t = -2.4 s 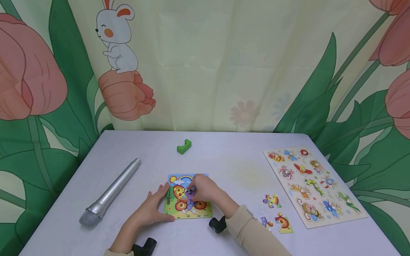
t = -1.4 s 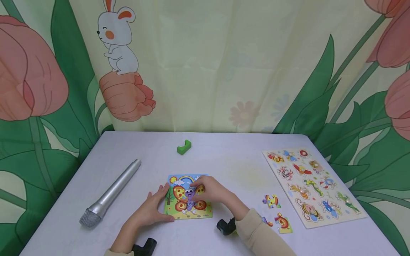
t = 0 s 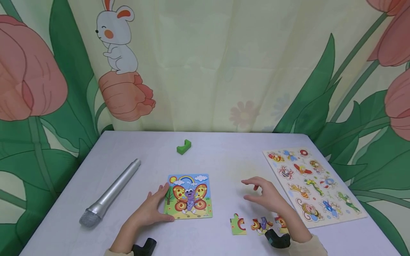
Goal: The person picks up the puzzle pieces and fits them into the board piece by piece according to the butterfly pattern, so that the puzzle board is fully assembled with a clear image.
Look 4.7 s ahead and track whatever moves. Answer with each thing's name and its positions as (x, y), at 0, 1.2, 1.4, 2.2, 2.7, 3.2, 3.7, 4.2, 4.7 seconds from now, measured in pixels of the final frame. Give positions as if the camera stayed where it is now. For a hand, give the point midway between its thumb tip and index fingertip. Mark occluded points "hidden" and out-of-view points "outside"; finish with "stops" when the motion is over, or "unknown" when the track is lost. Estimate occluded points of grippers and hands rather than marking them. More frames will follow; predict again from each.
yellow spotted wing puzzle piece: (271, 201) (271, 201) (271, 201) (265, 200) (250, 198) (231, 196) (211, 194) (203, 192) (201, 191)
right hand: (245, 191) (275, 200) (277, 203) (271, 203) (256, 201) (237, 201) (217, 199) (204, 198) (203, 199)

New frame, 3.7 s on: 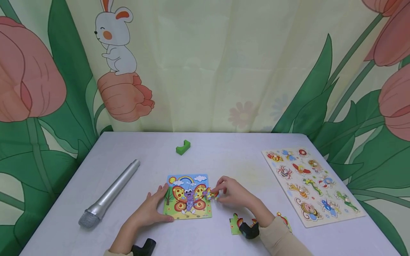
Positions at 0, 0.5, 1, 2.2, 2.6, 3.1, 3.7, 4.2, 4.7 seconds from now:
yellow spotted wing puzzle piece: (210, 194) (202, 192) stops
green corner puzzle piece: (235, 225) (235, 225) (235, 225) (235, 225) (235, 225) (237, 224) (234, 224) (221, 220) (196, 212)
right hand: (216, 199) (203, 198) (202, 199) (216, 203) (228, 213) (238, 224) (236, 227) (223, 223) (198, 215)

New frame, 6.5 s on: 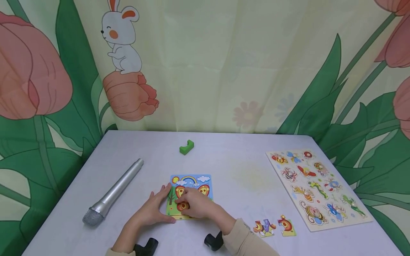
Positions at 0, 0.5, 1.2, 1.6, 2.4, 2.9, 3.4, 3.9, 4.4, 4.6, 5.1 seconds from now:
purple butterfly body puzzle piece: (264, 228) (264, 228) (264, 228) (264, 228) (264, 230) (263, 230) (261, 228) (243, 218) (218, 210) (207, 210) (192, 207)
right hand: (179, 210) (184, 207) (223, 209) (247, 214) (269, 232) (267, 232) (265, 230) (248, 220) (223, 212) (212, 212) (196, 210)

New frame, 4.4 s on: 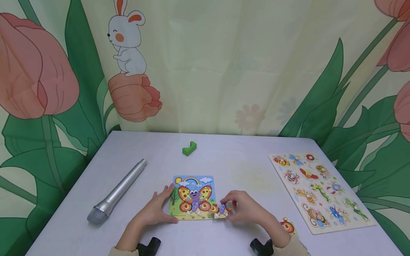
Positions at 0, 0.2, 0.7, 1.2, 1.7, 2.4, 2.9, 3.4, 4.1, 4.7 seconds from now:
purple butterfly body puzzle piece: (220, 210) (209, 210) (195, 207) stops
right hand: (225, 213) (215, 212) (199, 210) (197, 211) (194, 211) (192, 213) (200, 210) (231, 206) (280, 222) (288, 231)

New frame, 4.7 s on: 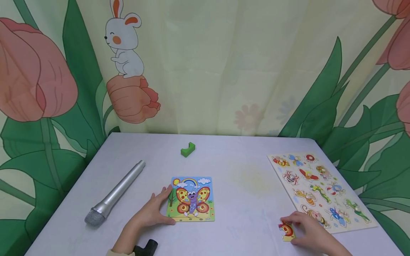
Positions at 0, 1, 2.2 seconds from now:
red wing corner puzzle piece: (287, 231) (256, 216) (204, 208)
right hand: (287, 233) (256, 216) (208, 212)

